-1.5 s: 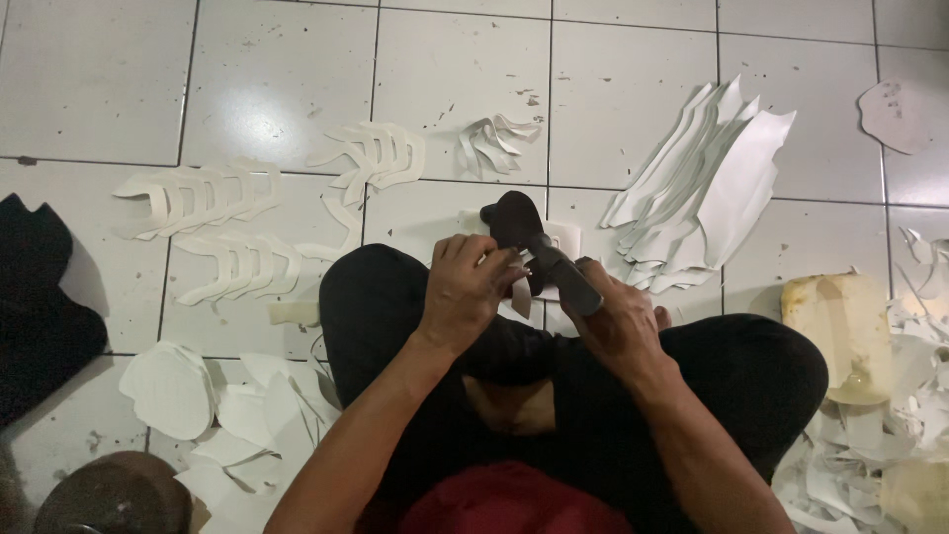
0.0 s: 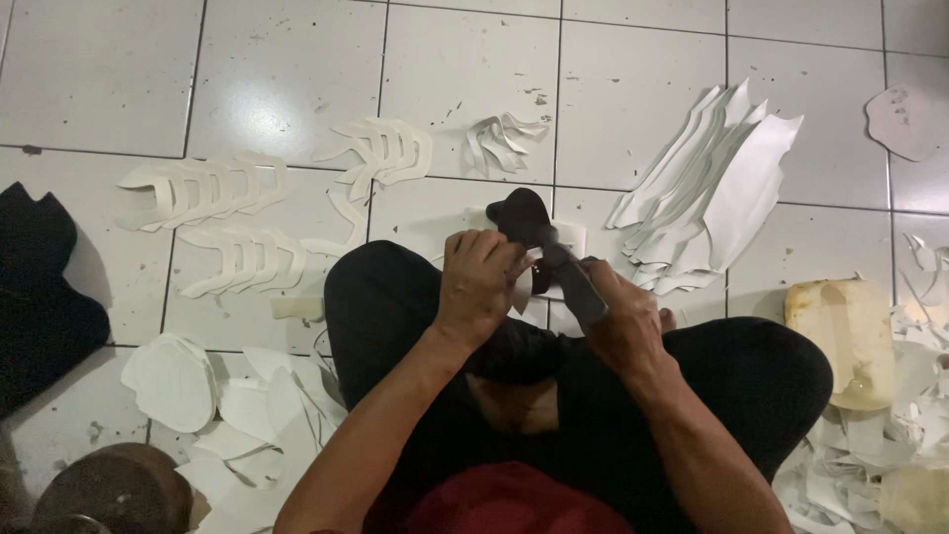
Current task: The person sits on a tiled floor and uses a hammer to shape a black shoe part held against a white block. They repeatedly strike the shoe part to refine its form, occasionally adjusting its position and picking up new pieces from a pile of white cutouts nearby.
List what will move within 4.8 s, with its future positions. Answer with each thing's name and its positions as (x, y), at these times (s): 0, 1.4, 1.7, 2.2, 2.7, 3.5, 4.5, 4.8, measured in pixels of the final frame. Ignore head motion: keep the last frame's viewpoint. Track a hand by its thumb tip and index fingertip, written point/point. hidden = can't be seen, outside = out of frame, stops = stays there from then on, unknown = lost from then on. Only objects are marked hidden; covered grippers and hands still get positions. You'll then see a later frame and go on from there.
curved white strip: (523, 279) (526, 275) (525, 272) (522, 280) (527, 260) stops

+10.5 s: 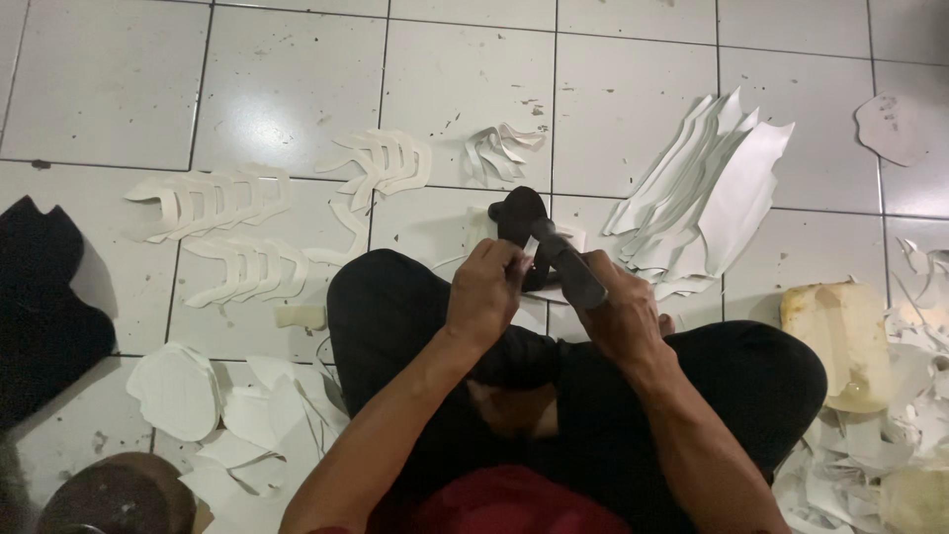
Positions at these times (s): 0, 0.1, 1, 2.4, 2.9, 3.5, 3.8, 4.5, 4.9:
cobbler's hammer: (569, 267) (566, 264) (560, 265) (550, 277) (542, 287) (535, 292) (619, 253) (695, 234) (687, 227)
curved white strip: (531, 248) (536, 236) (541, 230) (534, 226) (530, 231) (528, 240) (524, 245) (555, 172) (409, 163)
left hand: (529, 260)/(521, 261) (531, 249)/(524, 252) (530, 265)/(522, 262) (523, 271)/(511, 265) (518, 279)/(508, 276) (514, 278)/(504, 284) (523, 271)/(521, 252) (540, 206)/(530, 202) (422, 158)/(418, 147)
right hand: (579, 291)/(585, 276) (579, 294)/(585, 277) (569, 292)/(577, 282) (571, 304)/(569, 287) (569, 313)/(564, 296) (557, 313)/(562, 292) (592, 269)/(608, 266) (662, 245)/(658, 256) (653, 247)/(654, 248)

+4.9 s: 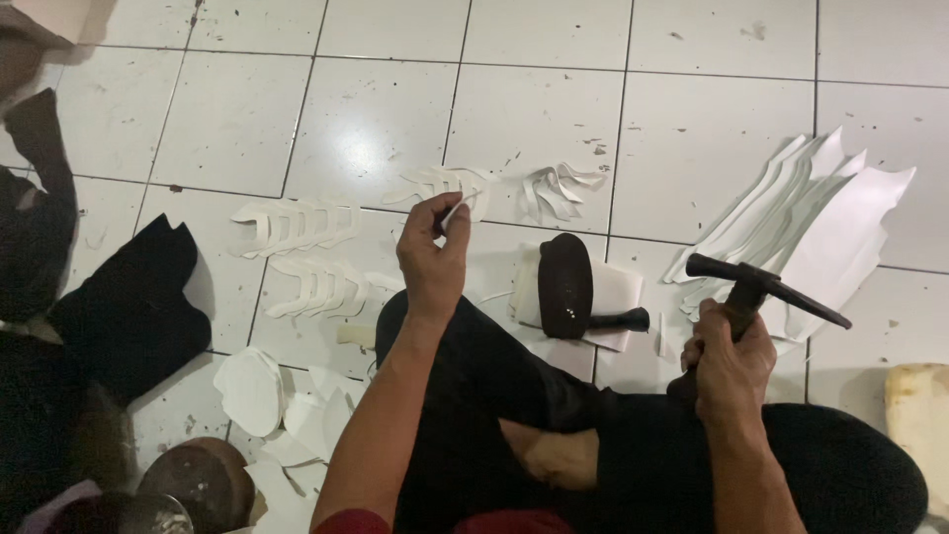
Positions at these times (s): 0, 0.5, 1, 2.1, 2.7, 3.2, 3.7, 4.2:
cobbler's hammer: (747, 291) (736, 282) (722, 277) (630, 285) (605, 307) (648, 302) (695, 321) (718, 318)
black iron shoe anvil: (565, 285) (565, 285) (564, 285) (566, 285) (569, 311) (566, 316) (557, 323) (560, 312)
curved white strip: (463, 203) (554, 198) stops
curved white strip: (389, 280) (389, 280) (389, 280) (389, 280) (389, 280) (389, 280) (389, 280) (405, 264)
white square block: (605, 298) (605, 298) (605, 298) (605, 312) (575, 370) (609, 317) stops
left hand: (462, 210)/(460, 199) (533, 226)/(523, 202) (559, 277)/(562, 308) (578, 341)/(560, 312) (562, 360)/(552, 341) (553, 403)/(540, 366) (531, 383)/(532, 365) (407, 280)/(397, 271)
right hand: (706, 308)/(707, 310) (696, 294)/(704, 300) (685, 291)/(690, 296) (607, 300)/(615, 301) (561, 338)/(581, 337) (621, 316)/(625, 322) (672, 326)/(674, 326) (691, 320)/(686, 324)

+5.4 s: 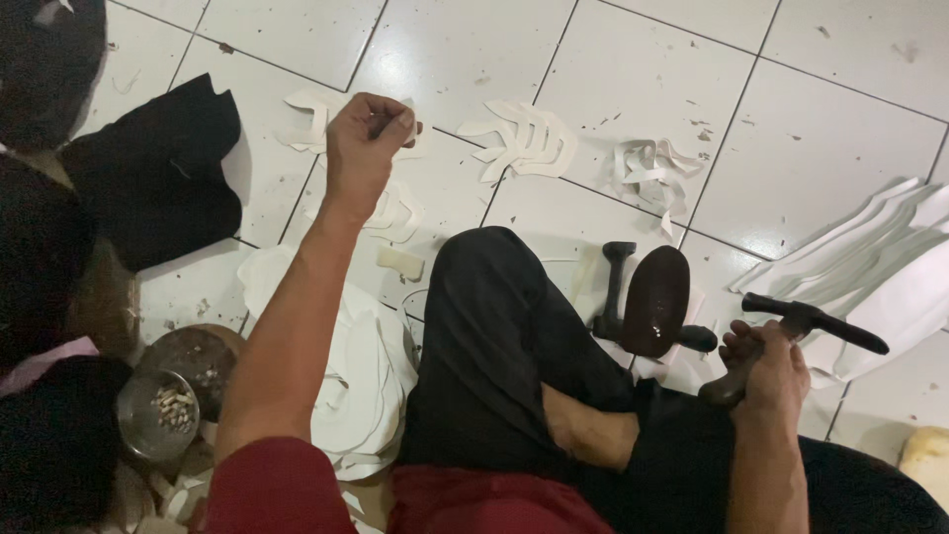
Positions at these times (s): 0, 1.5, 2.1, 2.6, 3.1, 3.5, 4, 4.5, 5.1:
cobbler's hammer: (793, 326) (797, 324) (812, 327) (819, 327) (693, 351) (709, 352) (702, 352) (695, 353) (714, 356)
curved white strip: (408, 145) (576, 213) (627, 230) (675, 385) (641, 351) (659, 322) (664, 318) stops
left hand: (408, 117)/(404, 116) (590, 227)/(575, 213) (604, 235)/(601, 227) (688, 350)/(682, 331) (642, 326)/(649, 310) (657, 323)/(652, 321) (656, 325)/(661, 318) (667, 323)/(674, 315) (667, 324)/(672, 318)
right hand: (768, 324)/(756, 327) (771, 321)/(760, 326) (788, 324)/(775, 326) (791, 344)/(787, 340) (676, 389)/(703, 343) (691, 377)/(719, 343) (699, 381)/(722, 343) (696, 384)/(712, 345) (705, 379)/(721, 343)

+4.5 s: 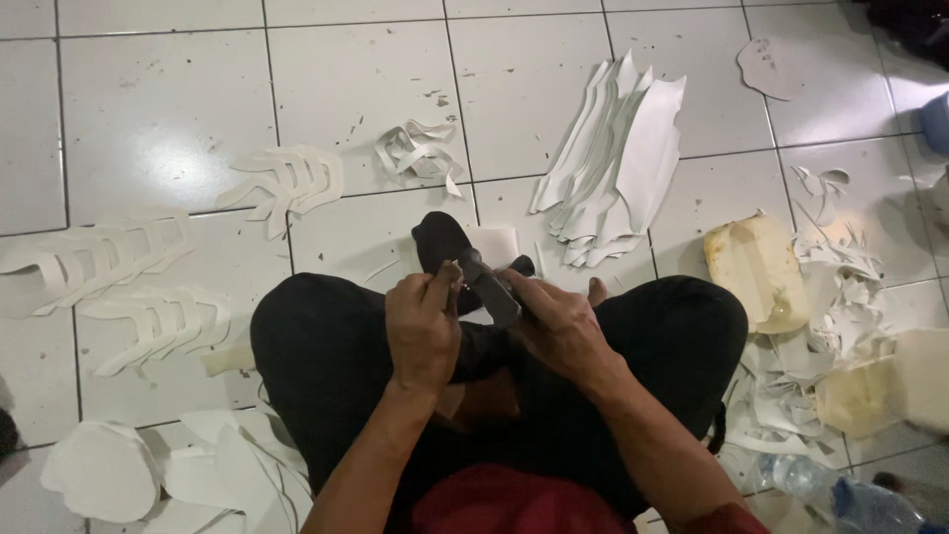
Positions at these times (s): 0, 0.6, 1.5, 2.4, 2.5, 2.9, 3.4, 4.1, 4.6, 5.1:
cobbler's hammer: (489, 289) (502, 283) (499, 278) (490, 281) (506, 279) (497, 269) (507, 282) (494, 286) (497, 273) (492, 286)
curved white strip: (454, 271) (456, 274) (459, 273) (456, 276) (456, 271) (461, 277) (464, 295) (468, 310) stops
right hand: (507, 313)/(495, 276) (506, 305)/(500, 270) (506, 300)/(499, 262) (510, 299)/(493, 269) (516, 300)/(505, 264) (512, 292)/(505, 263) (509, 289)/(500, 262) (511, 310)/(502, 280) (503, 293)/(508, 275) (508, 310)/(499, 281)

